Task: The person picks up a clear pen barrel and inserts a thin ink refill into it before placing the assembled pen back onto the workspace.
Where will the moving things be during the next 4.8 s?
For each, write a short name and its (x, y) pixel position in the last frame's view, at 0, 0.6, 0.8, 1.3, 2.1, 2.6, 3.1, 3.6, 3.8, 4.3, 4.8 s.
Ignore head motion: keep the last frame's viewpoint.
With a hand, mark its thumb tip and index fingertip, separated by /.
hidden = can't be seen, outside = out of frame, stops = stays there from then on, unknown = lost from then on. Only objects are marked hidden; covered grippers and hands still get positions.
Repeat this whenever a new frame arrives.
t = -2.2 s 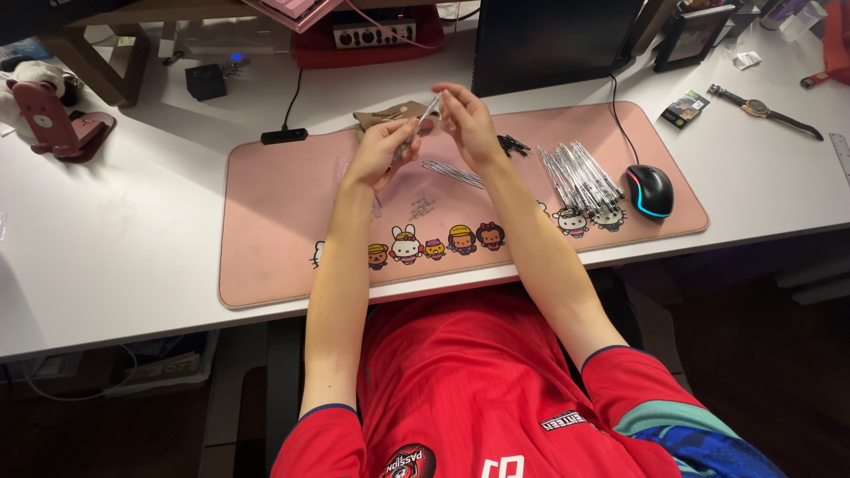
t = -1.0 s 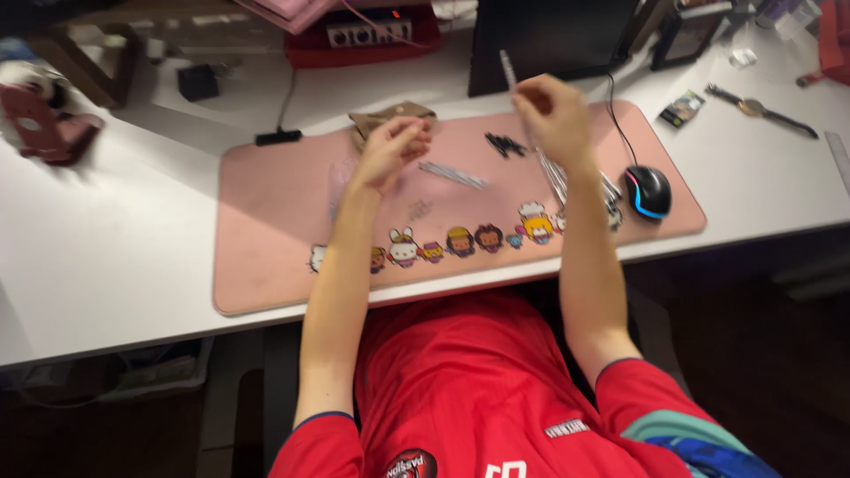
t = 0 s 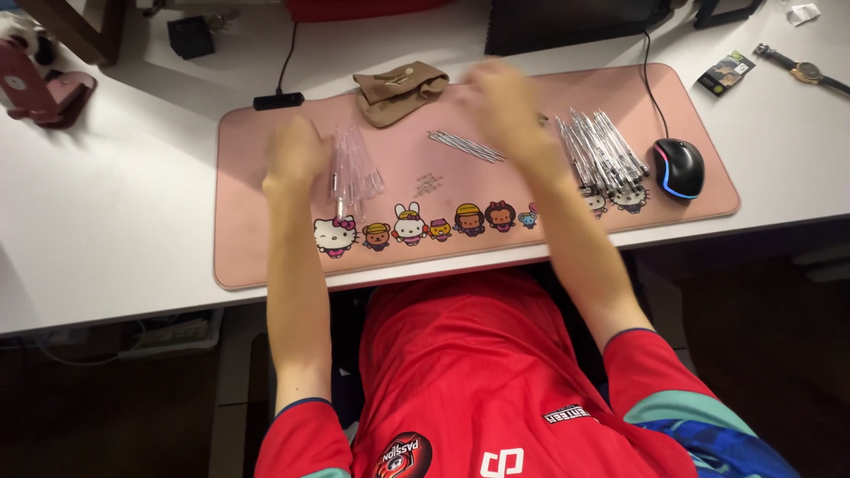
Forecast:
brown cloth: (400, 93) (389, 90) (408, 81) (435, 62) (430, 55) (434, 58) (427, 58) (430, 59) stops
clear pen barrel: hidden hidden (329, 131) (422, 46) (435, 53) (433, 69) (429, 59) (420, 68) (423, 69) (421, 73) (429, 71)
left hand: (332, 137)/(315, 152) (324, 157)/(327, 184) (329, 125)/(321, 158) (417, 50)/(418, 65) (424, 78)/(419, 89) (431, 83)/(423, 94) (421, 79)/(416, 86) (414, 78)/(408, 71) (419, 82)/(417, 80) (409, 72)/(415, 91) (424, 82)/(418, 91)
right hand: (457, 88)/(465, 93) (410, 56)/(397, 54) (437, 50)/(436, 46) (438, 55)/(438, 44) (436, 44)/(430, 55) (453, 31)/(442, 34) (436, 42)/(428, 40) (448, 41)/(441, 31) (455, 37)/(447, 26) stops

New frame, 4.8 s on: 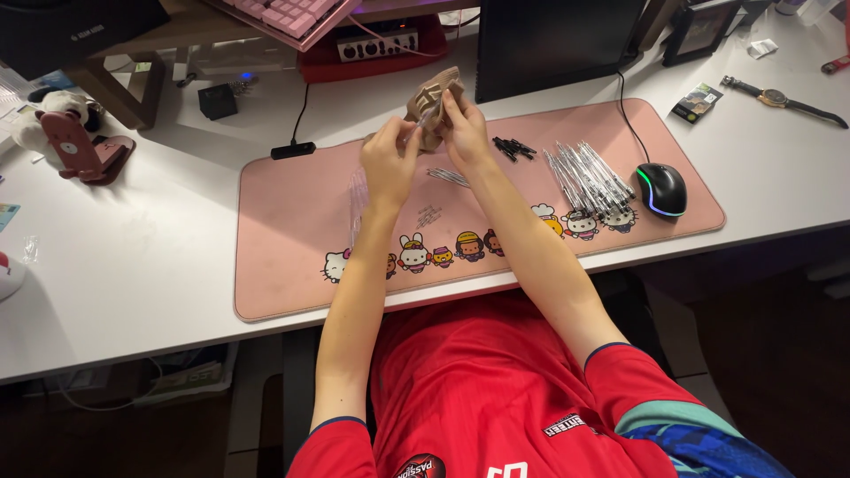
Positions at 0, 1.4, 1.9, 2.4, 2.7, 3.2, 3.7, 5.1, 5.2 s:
brown cloth: (429, 106) (426, 116) (418, 120) (419, 114) (418, 110) (421, 108) (418, 108) (410, 125) (410, 125)
clear pen barrel: (422, 119) (410, 105) (379, 113) (397, 105) (414, 121) (422, 113) (418, 118) (384, 98) (385, 98)
left hand: (419, 129)/(413, 136) (395, 111)/(392, 107) (390, 111)/(398, 109) (403, 122)/(406, 121) (419, 131)/(418, 133) (421, 133)/(418, 131) (419, 129)/(418, 134) (382, 112)/(386, 110) (383, 112)/(388, 110)
right hand: (445, 92)/(438, 86) (449, 88)/(446, 80) (429, 97)/(421, 93) (426, 97)/(422, 92) (423, 99)/(420, 96) (435, 88)/(429, 85) (426, 96)/(421, 94) (421, 209)/(423, 201) (421, 205)/(423, 197)

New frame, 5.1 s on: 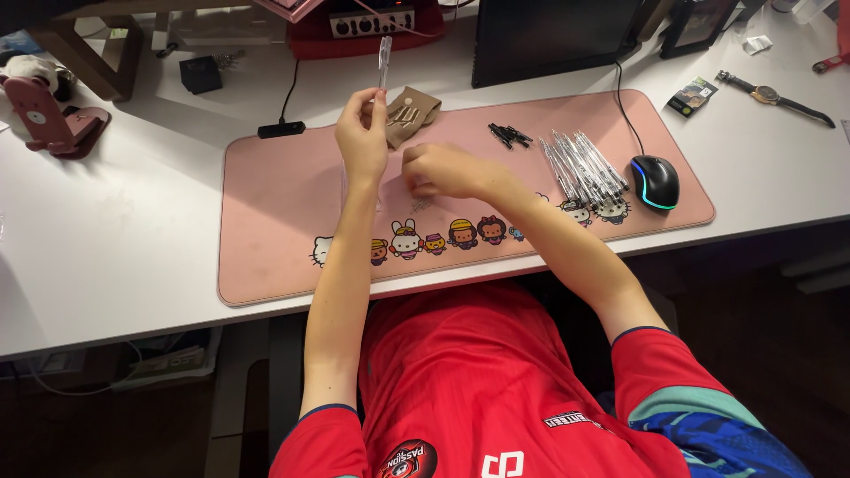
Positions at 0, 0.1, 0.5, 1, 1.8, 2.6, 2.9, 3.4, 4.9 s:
clear pen barrel: (381, 80) (382, 79) (367, 76) (435, 108) stops
left hand: (379, 94)/(383, 93) (379, 94)/(385, 92) (376, 92)/(382, 90) (428, 121)/(435, 121) (430, 128)/(431, 122) stops
right hand: (415, 197)/(418, 189) (416, 193)/(418, 185) (416, 146)/(413, 138) (477, 82)/(474, 81) (478, 78)/(479, 76) (475, 80)/(476, 79) (473, 82)/(475, 80) (468, 86)/(468, 82) (457, 92)/(457, 84)

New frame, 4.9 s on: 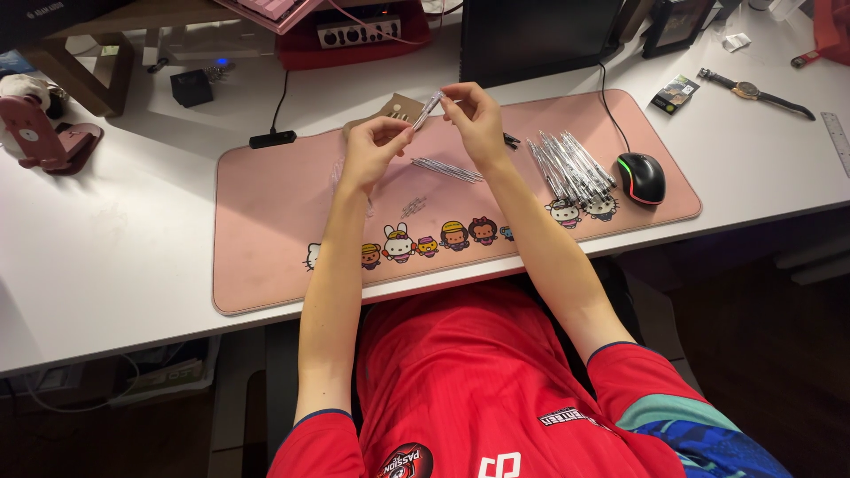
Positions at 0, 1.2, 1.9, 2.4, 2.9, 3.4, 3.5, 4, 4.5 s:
brown cloth: (393, 112) (393, 112) (393, 112) (393, 112) (393, 112) (393, 112) (393, 112) (393, 112) (364, 124)
clear pen barrel: (418, 121) (419, 121) (403, 127) (396, 141) (400, 150) (400, 163) (398, 165) (386, 177) (386, 177)
thin ink refill: hidden hidden hidden hidden (441, 161) (432, 121) (418, 119) (352, 85) (348, 86)
left hand: (414, 133)/(413, 129) (414, 133)/(415, 130) (408, 129)/(406, 120) (401, 143)/(397, 134) (399, 156)/(395, 144) (401, 149)/(397, 144) (410, 134)/(409, 134) (362, 112)/(367, 118) (356, 114)/(363, 117)
right hand: (442, 99)/(441, 91) (442, 100)/(440, 90) (432, 130)/(433, 123) (434, 160)/(438, 154) (438, 155)/(444, 150) (433, 122)/(438, 119) (427, 111)/(427, 107) (374, 92)/(369, 81) (371, 134)/(372, 135)

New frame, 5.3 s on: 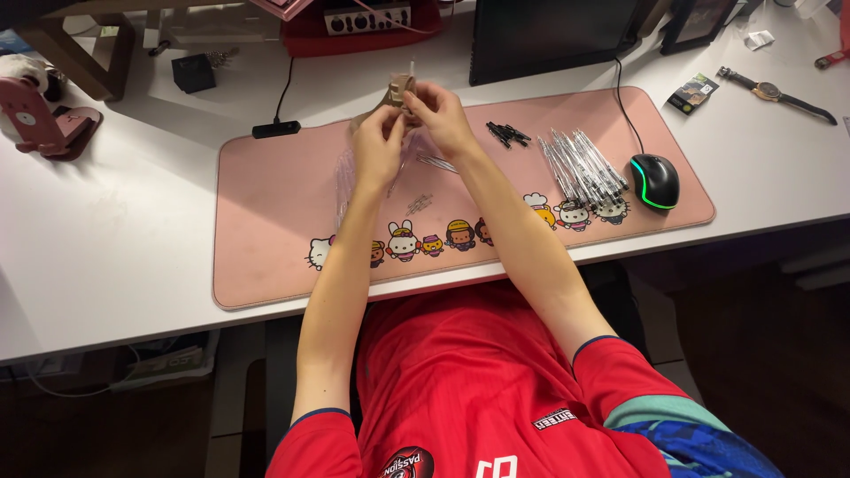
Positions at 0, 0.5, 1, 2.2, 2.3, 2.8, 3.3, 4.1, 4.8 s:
brown cloth: (396, 100) (403, 99) (404, 97) (408, 93) (406, 92) (404, 94) (408, 94) (413, 102) (411, 104)
thin ink refill: (408, 97) (419, 100) (421, 99) (426, 96) (422, 100) (422, 104) (417, 121) (401, 109) (413, 106)
left hand: (402, 116)/(410, 120) (413, 119)/(414, 130) (415, 118)/(417, 129) (420, 120)/(420, 114) (419, 120)/(416, 108) (419, 121)/(430, 121) (421, 119)/(431, 104) (407, 108)/(405, 109) (410, 110)/(407, 111)
right hand: (404, 94)/(399, 88) (419, 80)/(417, 89) (424, 78)/(422, 89) (433, 73)/(428, 81) (426, 78)/(421, 88) (427, 78)/(429, 92) (430, 78)/(423, 84) (423, 82)/(413, 85) (412, 86)/(407, 89)

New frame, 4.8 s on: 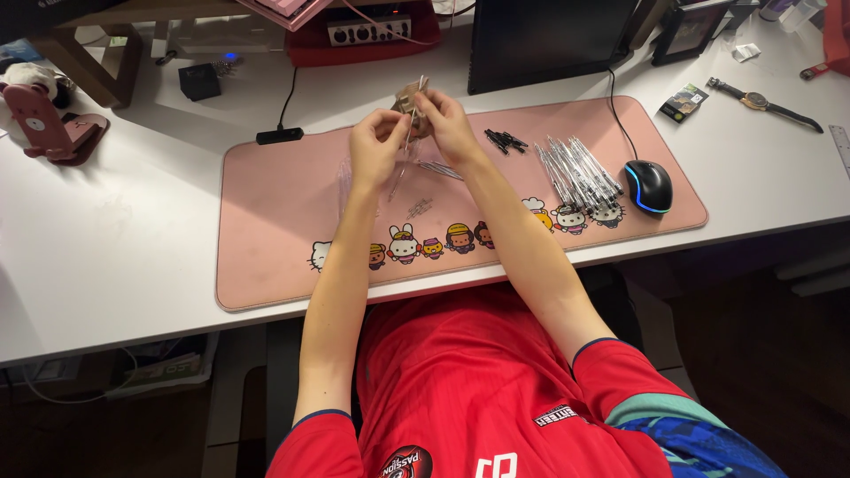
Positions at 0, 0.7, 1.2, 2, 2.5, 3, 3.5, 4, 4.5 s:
thin ink refill: (413, 113) (413, 110) (411, 109) (404, 102) (409, 104) (417, 109) (385, 97) (393, 96) (463, 94)
left hand: (409, 117)/(407, 118) (412, 125)/(410, 118) (411, 125)/(406, 116) (402, 115)/(396, 108) (407, 119)/(401, 113) (413, 123)/(405, 115) (384, 111)/(379, 111) (391, 114)/(383, 110) (395, 127)/(398, 131)
right hand: (412, 94)/(406, 97) (410, 96)/(408, 105) (406, 98)/(407, 105) (402, 102)/(401, 108) (402, 100)/(401, 109) (419, 89)/(417, 96) (408, 56)/(413, 66) (403, 79)/(390, 87) (474, 75)/(470, 72)

